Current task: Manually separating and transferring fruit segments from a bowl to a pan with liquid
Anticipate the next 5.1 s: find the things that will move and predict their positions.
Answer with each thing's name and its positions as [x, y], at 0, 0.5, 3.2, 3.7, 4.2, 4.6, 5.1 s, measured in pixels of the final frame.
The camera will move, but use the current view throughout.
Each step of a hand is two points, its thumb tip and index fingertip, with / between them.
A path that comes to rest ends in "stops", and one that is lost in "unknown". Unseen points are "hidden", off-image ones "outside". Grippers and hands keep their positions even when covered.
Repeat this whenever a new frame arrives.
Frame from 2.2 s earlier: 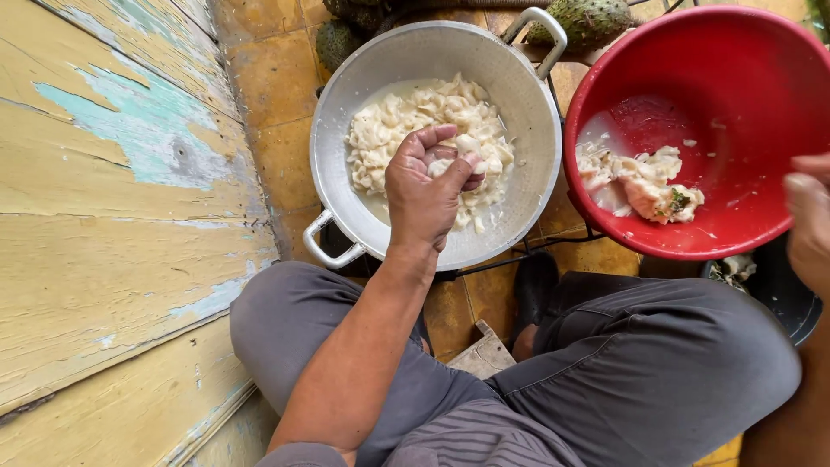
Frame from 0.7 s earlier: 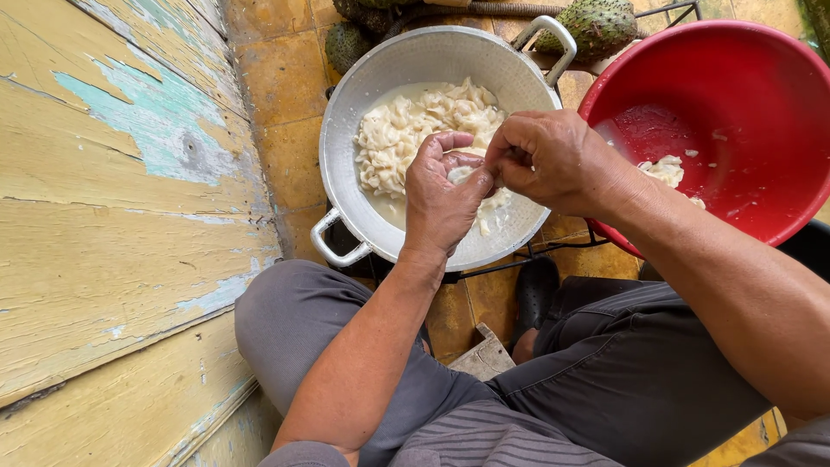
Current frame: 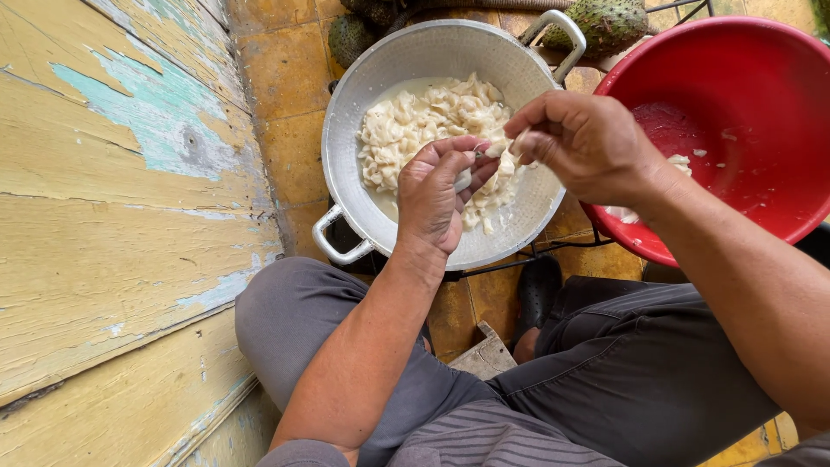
small piece of white soursop pulp: [467, 171] [455, 173] [489, 148] [483, 156] [486, 159] [478, 162] [457, 153]
left hand: [468, 158]/[468, 143] [451, 151]/[459, 135] [489, 155]/[478, 128] [485, 155]/[460, 122] [504, 172]/[484, 144] [492, 165]/[481, 151] [467, 150]/[456, 133]
right hand: [525, 146]/[515, 133] [524, 132]/[520, 132] [813, 159]/[806, 143] [507, 159]/[500, 149] [517, 161]/[509, 154] [503, 166]/[503, 157] [525, 134]/[523, 134]

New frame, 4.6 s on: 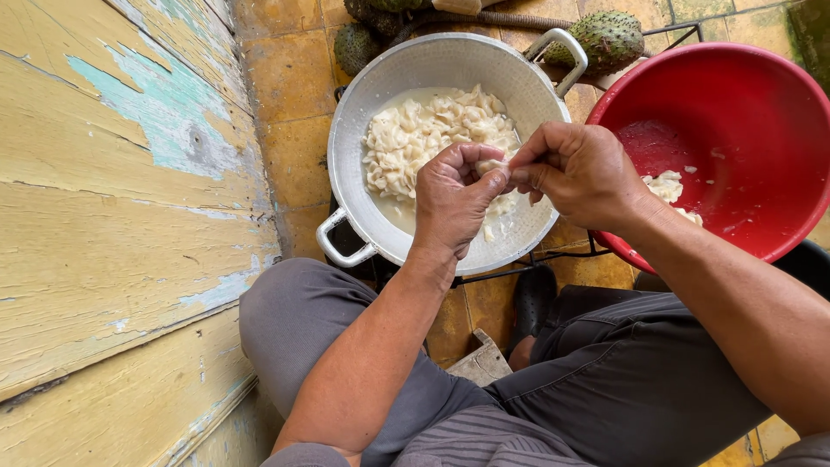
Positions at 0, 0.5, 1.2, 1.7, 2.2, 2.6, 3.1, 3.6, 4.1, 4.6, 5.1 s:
small piece of white soursop pulp: [492, 169] [471, 158] [494, 159] [488, 165] [490, 172] [485, 168] [461, 137] [493, 151] [490, 155] [498, 172] [501, 173]
left hand: [506, 172]/[495, 158] [482, 155]/[471, 139] [482, 161]/[472, 140] [488, 161]/[469, 144] [494, 167]/[480, 150] [486, 167]/[476, 149] [456, 140]/[440, 128] [491, 156]/[476, 141] [488, 157]/[471, 145] [502, 172]/[495, 165] [506, 177]/[500, 169]
right hand: [516, 174]/[517, 165] [539, 143]/[536, 143] [509, 168]/[513, 151] [500, 173]/[504, 169] [515, 183]/[515, 177] [505, 185]/[509, 179] [513, 174]/[511, 172] [500, 169]/[501, 147] [522, 169]/[513, 161] [509, 169]/[510, 162] [515, 174]/[515, 171]

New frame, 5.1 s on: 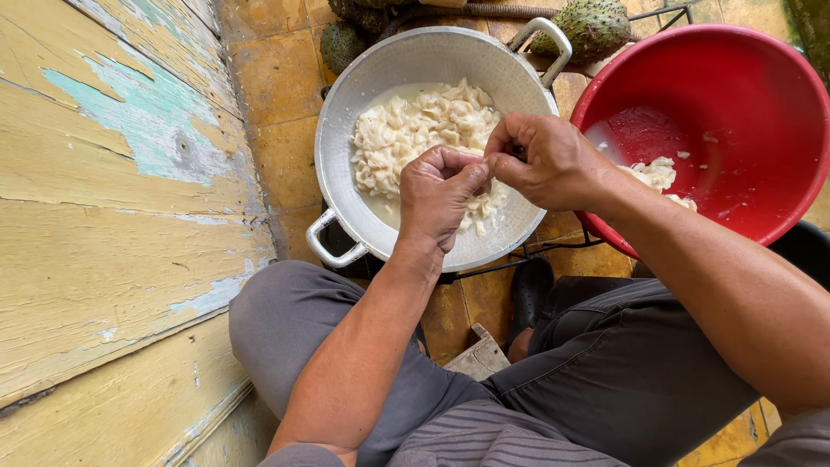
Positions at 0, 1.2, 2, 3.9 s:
small piece of white soursop pulp: [482, 166] [460, 141] hidden hidden
left hand: [488, 170]/[481, 162] [457, 142]/[444, 137] [368, 129]/[425, 118] [471, 169]/[460, 114]
right hand: [496, 166]/[496, 163] [497, 154]/[507, 155] [492, 141]/[491, 111] outside

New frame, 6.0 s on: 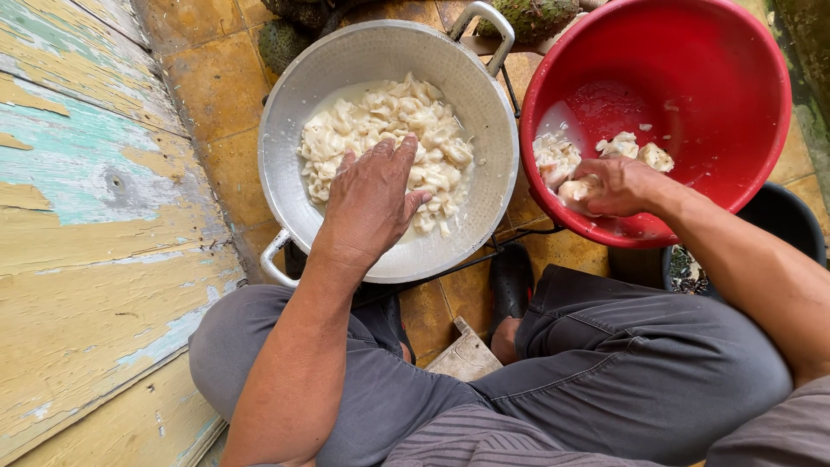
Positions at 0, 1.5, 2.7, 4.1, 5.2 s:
large chunk of white soursop pulp: [582, 191] [442, 152] [383, 161] [387, 165] [393, 171]
left hand: [424, 196]/[408, 140] [393, 164]/[441, 145] [354, 140]/[383, 141] [360, 145]/[382, 137] [356, 154]/[386, 139]
right hand: [586, 205]/[577, 183] [482, 166]/[465, 119] [447, 141]/[442, 122] [432, 149]/[431, 147] [430, 154]/[433, 145]

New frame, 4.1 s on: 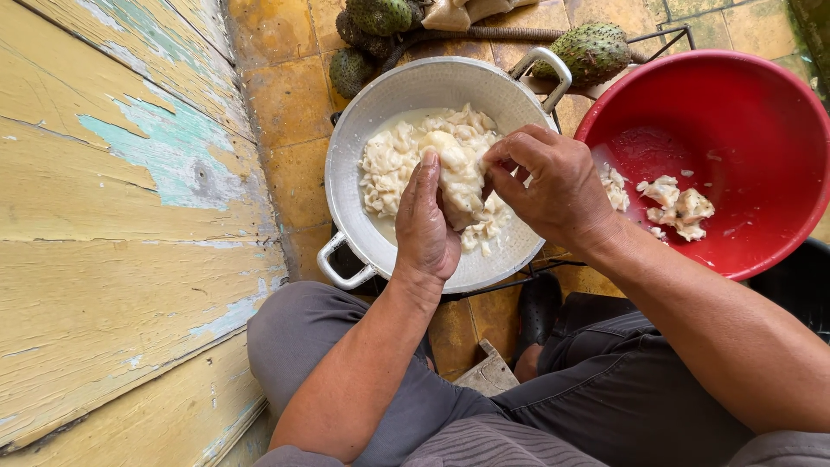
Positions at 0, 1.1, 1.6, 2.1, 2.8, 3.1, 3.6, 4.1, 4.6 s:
large chunk of white soursop pulp: [455, 174] [457, 181] [457, 182] [456, 182] [457, 182] [453, 179] [448, 176] [449, 174] [438, 171]
left hand: [425, 157]/[444, 151] [419, 164]/[445, 154] [423, 166]/[444, 158] [424, 162]/[445, 155] [427, 157]/[453, 157] [418, 153]/[452, 152] [413, 154]/[451, 151] [417, 147]/[456, 147] [416, 147]/[423, 155]
right hand: [493, 165]/[493, 163] [490, 169]/[495, 162] [495, 169]/[496, 171] [502, 175]/[497, 171] [499, 173]/[500, 162] [509, 164]/[502, 160] [513, 161]/[507, 158] [511, 153]/[517, 159] [505, 157]/[509, 160]

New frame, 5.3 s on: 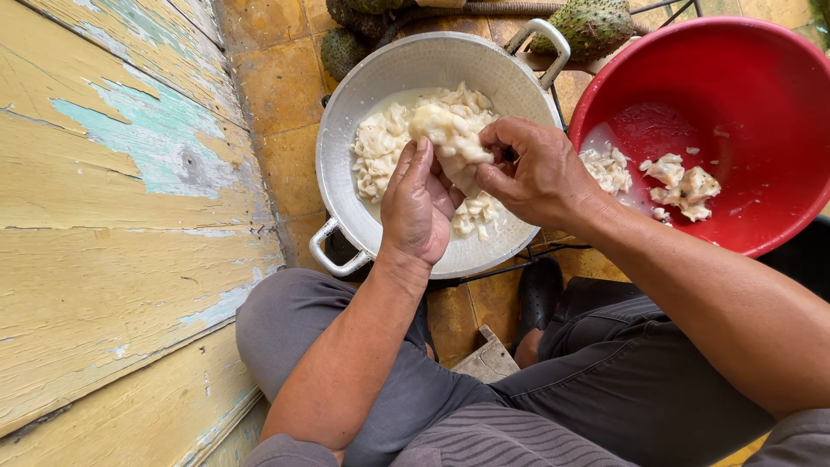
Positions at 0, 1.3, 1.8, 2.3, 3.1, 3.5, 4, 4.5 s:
large chunk of white soursop pulp: [453, 143] [437, 154] [437, 152] [437, 150] [447, 155] [452, 158] [439, 151] [438, 148]
left hand: [421, 139]/[432, 139] [474, 166]/[429, 141] [475, 168]/[431, 143] [462, 165]/[429, 141] [472, 173]/[445, 141] [477, 177]/[449, 144] [471, 186]/[436, 141] [467, 179]/[436, 141]
right hand: [475, 166]/[485, 154] [508, 144]/[498, 135] [508, 150]/[506, 132] [505, 152]/[484, 143] [480, 176]/[486, 167] [493, 174]/[492, 170] [508, 155]/[508, 147] [502, 151]/[501, 151]

